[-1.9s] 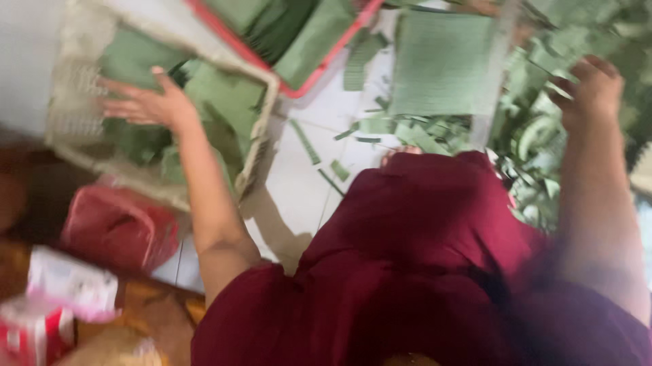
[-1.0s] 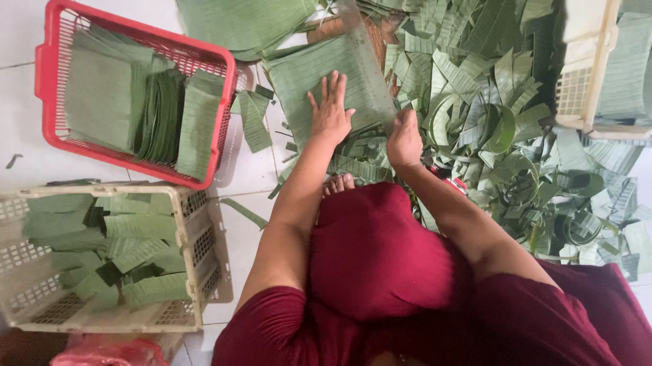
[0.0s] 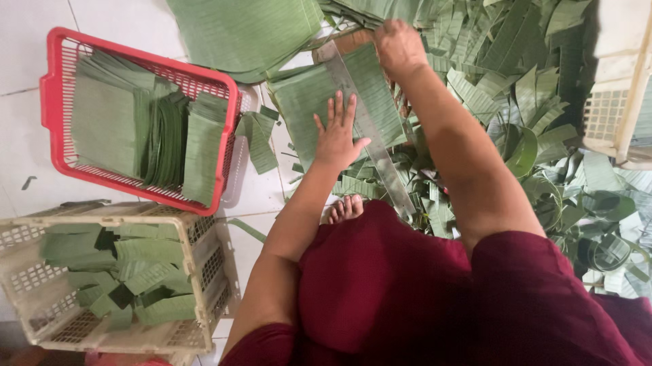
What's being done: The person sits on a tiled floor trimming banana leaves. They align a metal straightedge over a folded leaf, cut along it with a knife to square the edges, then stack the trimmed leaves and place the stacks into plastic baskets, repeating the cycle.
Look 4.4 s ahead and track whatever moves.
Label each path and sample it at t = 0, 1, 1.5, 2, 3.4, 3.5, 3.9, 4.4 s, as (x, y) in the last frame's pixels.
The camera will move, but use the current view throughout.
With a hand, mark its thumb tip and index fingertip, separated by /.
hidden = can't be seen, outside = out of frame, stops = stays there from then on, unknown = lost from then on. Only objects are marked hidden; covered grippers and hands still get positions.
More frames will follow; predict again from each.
metal ruler: (368, 130) (367, 128) (356, 129) (353, 135) (376, 116) (374, 115) (375, 127) (371, 119)
stack of folded banana leaves: (336, 106) (336, 106) (336, 106) (332, 102) (348, 96) stops
left hand: (370, 141)/(351, 94) (367, 141)/(350, 93) (359, 142)/(339, 94) (359, 140)/(334, 95) (375, 128)/(363, 77) (374, 128)/(363, 76) (369, 130)/(368, 79) (367, 133)/(372, 85)

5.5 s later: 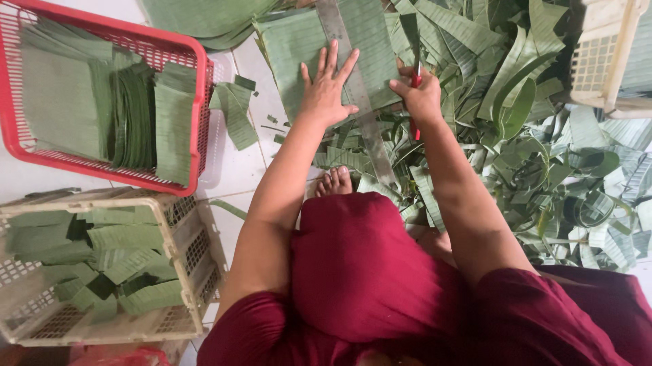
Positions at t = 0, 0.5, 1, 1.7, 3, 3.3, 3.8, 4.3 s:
red-handled knife: (416, 79) (416, 75) (417, 73) (427, 49) (423, 54) (423, 55) (433, 61) (424, 45)
left hand: (355, 113)/(356, 50) (355, 111)/(356, 49) (353, 111)/(357, 50) (353, 111)/(354, 48) (353, 112)/(355, 50) (352, 111)/(355, 51) (353, 111)/(355, 50) (355, 110)/(342, 43)
right hand: (389, 81)/(398, 71) (388, 77)/(399, 67) (390, 75)/(399, 66) (400, 62)/(424, 39) (388, 67)/(413, 58) (387, 67)/(413, 58) (422, 63)/(428, 52) (420, 61)/(432, 44)

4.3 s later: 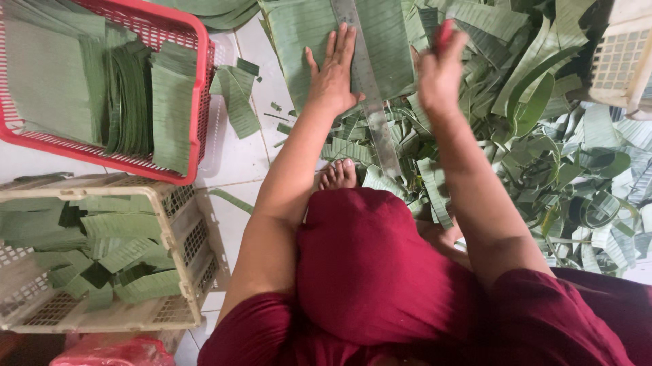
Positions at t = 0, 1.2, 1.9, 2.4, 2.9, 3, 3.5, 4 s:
metal ruler: (369, 85) (367, 101) (369, 86) (369, 86) (370, 86) (369, 89) (368, 85) (371, 103)
red-handled knife: (445, 35) (363, 30) (422, 94) (389, 109) (440, 69) (456, 71) (465, 46) (363, 29)
right hand: (431, 50)/(446, 32) (353, 43)/(364, 35) (405, 102)/(422, 96) (377, 122)/(392, 112) (408, 86)/(437, 82) (428, 86)/(457, 76) (446, 59)/(459, 51) (358, 44)/(372, 41)

